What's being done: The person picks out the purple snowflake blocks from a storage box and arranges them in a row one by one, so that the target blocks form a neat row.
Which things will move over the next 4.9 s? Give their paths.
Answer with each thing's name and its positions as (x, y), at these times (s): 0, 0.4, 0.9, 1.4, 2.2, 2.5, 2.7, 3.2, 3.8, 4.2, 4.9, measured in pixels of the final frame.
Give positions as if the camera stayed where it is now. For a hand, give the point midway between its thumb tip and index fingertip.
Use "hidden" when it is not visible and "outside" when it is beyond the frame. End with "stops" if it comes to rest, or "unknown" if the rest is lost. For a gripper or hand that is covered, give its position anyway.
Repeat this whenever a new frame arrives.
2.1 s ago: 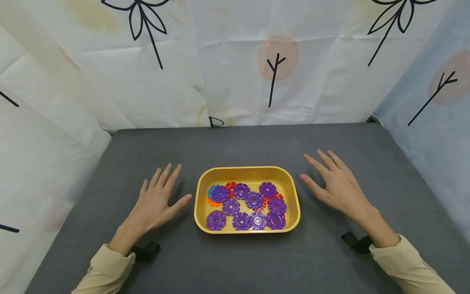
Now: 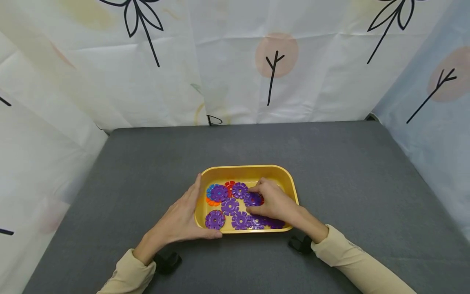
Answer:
yellow plastic storage box: (246, 198) (246, 199) (232, 201) (218, 203) (215, 204) (216, 204) (216, 204) (217, 203) (224, 203) stops
purple snowflake block: (253, 199) (253, 194) (262, 162) (249, 152) (236, 160) stops
purple snowflake block: (220, 193) (220, 193) (220, 193) (220, 193) (220, 193) (220, 193) (220, 193) (220, 193) (220, 193) (220, 193) (203, 197)
left hand: (209, 202) (209, 202) (195, 205) (181, 207) (178, 207) (180, 207) (180, 206) (180, 207) (187, 206) (191, 206) (190, 207)
right hand: (246, 202) (245, 197) (255, 165) (242, 153) (230, 160) (233, 161) (232, 159) (236, 153) (213, 148) (188, 184) (196, 203)

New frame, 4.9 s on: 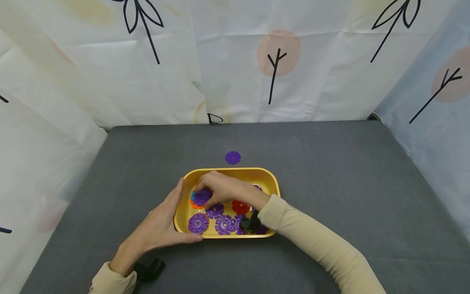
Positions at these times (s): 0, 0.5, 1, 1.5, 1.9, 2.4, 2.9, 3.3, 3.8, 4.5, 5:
purple snowflake block: (203, 197) (201, 201) (202, 202) (199, 198) (205, 178) (233, 147) (253, 146) (251, 155) (249, 158) stops
right hand: (196, 202) (194, 206) (195, 207) (193, 203) (199, 181) (228, 149) (247, 147) (247, 158) (247, 159) (246, 158) (247, 146)

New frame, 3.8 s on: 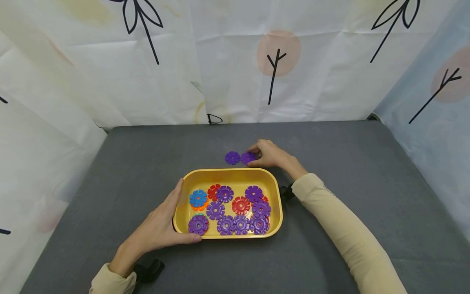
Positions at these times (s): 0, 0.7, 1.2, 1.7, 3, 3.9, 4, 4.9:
purple snowflake block: (225, 194) (225, 194) (225, 194) (225, 194) (222, 197) (219, 202) (220, 202) (218, 191)
right hand: (246, 159) (245, 158) (247, 147) (219, 158) (217, 204) (214, 209) (214, 208) (212, 195)

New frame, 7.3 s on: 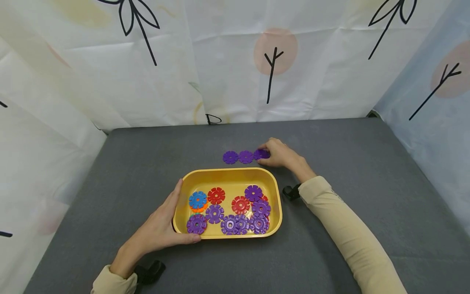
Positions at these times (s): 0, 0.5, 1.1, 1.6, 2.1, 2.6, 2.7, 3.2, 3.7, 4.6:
purple snowflake block: (197, 224) (197, 224) (197, 224) (197, 224) (197, 224) (197, 224) (196, 224) (198, 219) (197, 215) (210, 184)
right hand: (257, 157) (255, 158) (246, 149) (211, 166) (185, 202) (189, 223) (189, 226) (193, 227) (191, 221) (204, 188)

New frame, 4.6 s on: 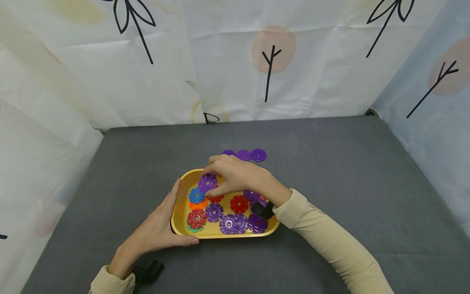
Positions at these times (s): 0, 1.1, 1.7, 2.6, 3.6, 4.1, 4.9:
purple snowflake block: (208, 184) (266, 149) (275, 153) (273, 154) stops
right hand: (203, 188) (262, 151) (271, 155) (269, 156) (258, 150) (222, 164) (203, 209)

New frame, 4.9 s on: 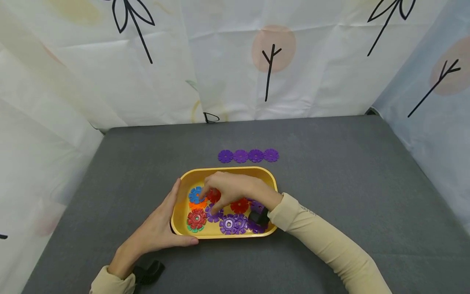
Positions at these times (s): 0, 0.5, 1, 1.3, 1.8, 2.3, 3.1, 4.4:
purple snowflake block: (214, 213) (213, 213) (212, 208) (211, 207) (208, 210) (211, 210) (208, 195) (270, 151)
right hand: (203, 209) (206, 220) (207, 214) (208, 211) (203, 214) (204, 217) (199, 202) (265, 153)

